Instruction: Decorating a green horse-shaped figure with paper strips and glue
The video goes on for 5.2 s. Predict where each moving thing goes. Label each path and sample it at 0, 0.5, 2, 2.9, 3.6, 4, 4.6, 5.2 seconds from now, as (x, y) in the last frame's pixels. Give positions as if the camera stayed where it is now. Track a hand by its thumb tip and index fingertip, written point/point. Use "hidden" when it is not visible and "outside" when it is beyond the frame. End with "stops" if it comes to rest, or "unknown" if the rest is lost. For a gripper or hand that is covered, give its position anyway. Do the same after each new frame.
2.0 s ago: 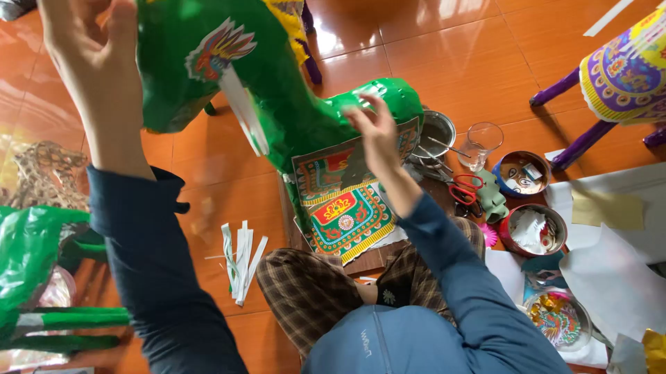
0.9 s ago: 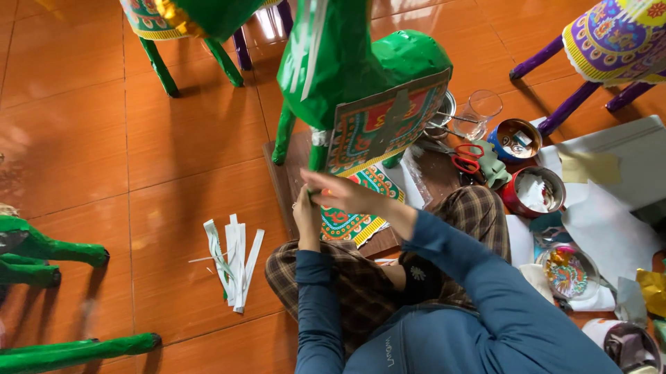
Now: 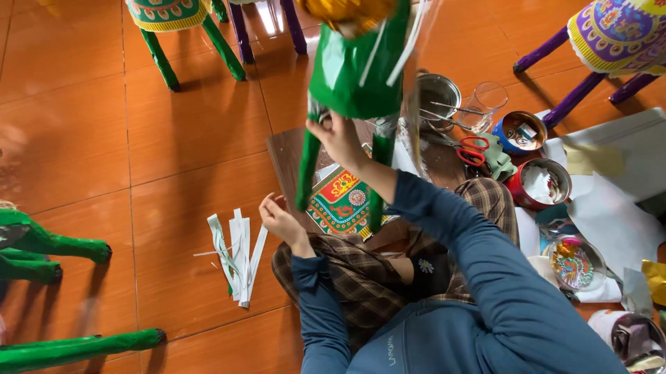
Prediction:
green paper horse figure: (362, 62) (288, 113) (300, 129) (296, 115) (284, 121) (285, 120) (315, 105) (316, 90)
thin glue stick with white tip: (443, 118) (443, 118) hidden (411, 111) (409, 120) (409, 124) (452, 102) outside
left hand: (265, 198)/(273, 192) (293, 200)/(252, 199) (297, 203)/(284, 197) (282, 203)/(274, 204) (279, 209)/(283, 210) (277, 215)/(265, 205) (309, 200)/(291, 196) (307, 191)/(291, 193)
right hand: (295, 120)/(305, 116) (371, 139)/(356, 115) (404, 160)/(414, 128) (423, 139)/(415, 130) (413, 145)/(411, 138) (412, 146)/(411, 141) (447, 103)/(450, 94) (470, 38)/(461, 14)

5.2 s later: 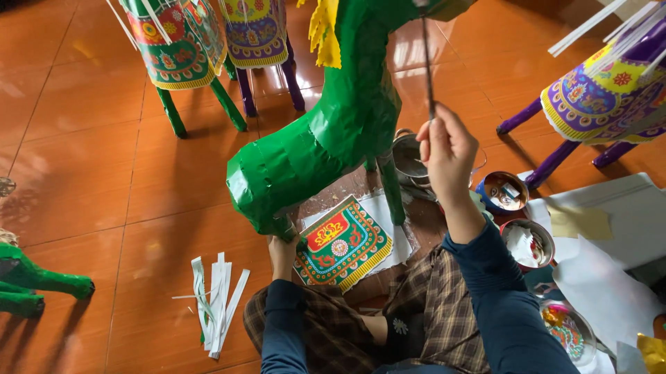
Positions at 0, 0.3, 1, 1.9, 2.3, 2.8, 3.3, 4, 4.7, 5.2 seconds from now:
green paper horse figure: (317, 140) (317, 141) (305, 152) (291, 165) (294, 161) (303, 164) (332, 147) (335, 144) (323, 149) (313, 154)
thin glue stick with white tip: (428, 68) (412, 65) (415, 156) (409, 167) (408, 169) (433, 180) (364, 188) (328, 204) (340, 196) (393, 166)
left hand: (302, 233)/(287, 233) (302, 232)/(287, 231) (293, 241)/(285, 234) (271, 250)/(271, 252) (273, 244)/(267, 236) (295, 250)/(283, 240) (302, 242)/(288, 244) (298, 245)/(285, 244) (298, 243)/(285, 244) (298, 239)/(282, 242)
right hand: (435, 118)/(427, 98) (425, 118)/(417, 100) (428, 175)/(425, 172) (422, 189)/(417, 181) (418, 191)/(416, 182) (432, 210)/(435, 205) (377, 211)/(374, 211) (345, 227)/(340, 230) (358, 218)/(358, 222) (397, 192)/(395, 190)

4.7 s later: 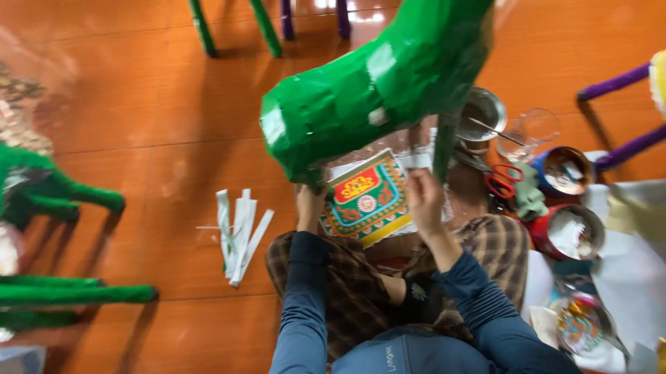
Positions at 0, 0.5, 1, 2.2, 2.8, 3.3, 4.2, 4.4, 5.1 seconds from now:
green paper horse figure: (375, 88) (365, 92) (364, 95) (362, 95) (357, 98) (348, 100) (345, 94) stops
thin glue stick with white tip: (392, 148) (462, 125) (433, 140) (456, 128) (480, 136) (457, 148) (470, 148) (466, 134) (466, 156)
left hand: (331, 185)/(316, 183) (331, 182)/(314, 182) (333, 184)/(316, 183) (332, 184)/(316, 183) (333, 185)/(316, 184) (331, 186)/(315, 187) (365, 220)/(356, 211) stops
right hand: (406, 175)/(405, 179) (458, 155)/(457, 152) (423, 161)/(428, 164) (457, 152)/(453, 146) (495, 146)/(494, 149) (471, 165)/(470, 161) (472, 175)/(472, 171) (474, 158)/(471, 150) (472, 179)/(466, 177)

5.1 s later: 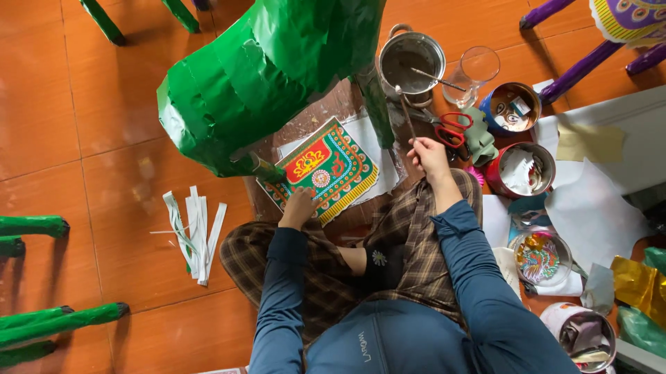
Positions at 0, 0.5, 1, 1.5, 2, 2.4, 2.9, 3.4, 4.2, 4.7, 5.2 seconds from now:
thin glue stick with white tip: (407, 116) (417, 101) (415, 101) (426, 88) (330, 168) (298, 177) (292, 166) (337, 188) (401, 130) (385, 148) (386, 147)
left hand: (322, 199)/(310, 191) (321, 199)/(313, 190) (323, 199)/(312, 188) (319, 199)/(305, 186) (311, 213)/(298, 190) (309, 209)/(295, 189) (304, 205)/(292, 188) (313, 206)/(294, 186) (278, 200)/(277, 200) (173, 240)/(171, 235) (180, 229)/(181, 225)
right hand: (416, 141)/(411, 139) (421, 128)/(415, 126) (420, 129)/(413, 128) (423, 122)/(419, 118) (363, 176)/(349, 168) (324, 175)/(314, 176) (322, 171)/(311, 170) (369, 192)/(362, 192) (417, 149)/(411, 130) (408, 174)/(403, 162) (425, 206)/(426, 202)

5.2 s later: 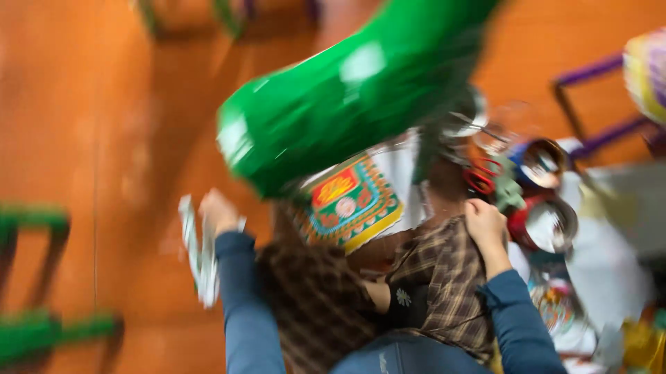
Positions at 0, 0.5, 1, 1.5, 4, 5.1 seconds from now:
left hand: (218, 199)/(219, 196) (206, 200)/(206, 198) (159, 209)/(157, 214) (219, 203)/(216, 188) unknown
right hand: (468, 204)/(467, 202) (464, 212)/(462, 213) (465, 202)/(461, 204) (461, 196)/(459, 195) (463, 196)/(462, 194) (507, 227)/(505, 230)

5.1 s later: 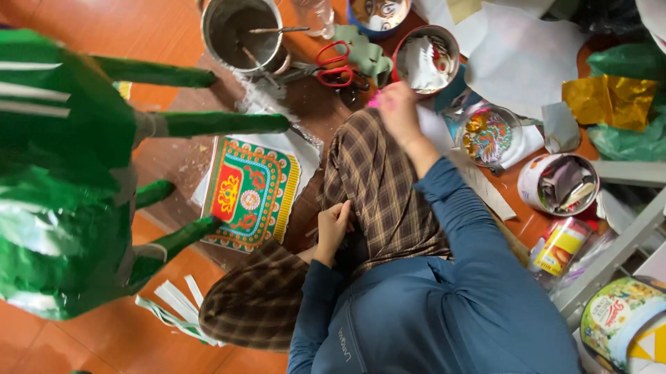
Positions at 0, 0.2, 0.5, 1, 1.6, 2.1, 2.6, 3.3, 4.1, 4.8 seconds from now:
small colorful feathered paper cutout: (489, 138) (489, 138) (489, 138) (489, 138) (474, 141) (476, 144) (484, 148) (278, 239) (299, 204) (308, 208)
left hand: (349, 202)/(352, 224) (345, 200)/(348, 218) (340, 205)/(345, 223) (348, 198)/(351, 216) (349, 197)/(353, 214) (349, 196)/(353, 213) (349, 195)/(348, 215) (320, 201)/(310, 185) (293, 205)/(288, 199) (294, 210)/(292, 203)
right hand: (379, 96)/(381, 99) (466, 90)/(471, 90) (471, 134)/(476, 134) (472, 139)/(487, 127) (478, 140)/(492, 127) (484, 139)/(490, 135) (499, 125)/(511, 128) (313, 204)/(315, 200) (403, 124)/(403, 130) (458, 97)/(473, 93)

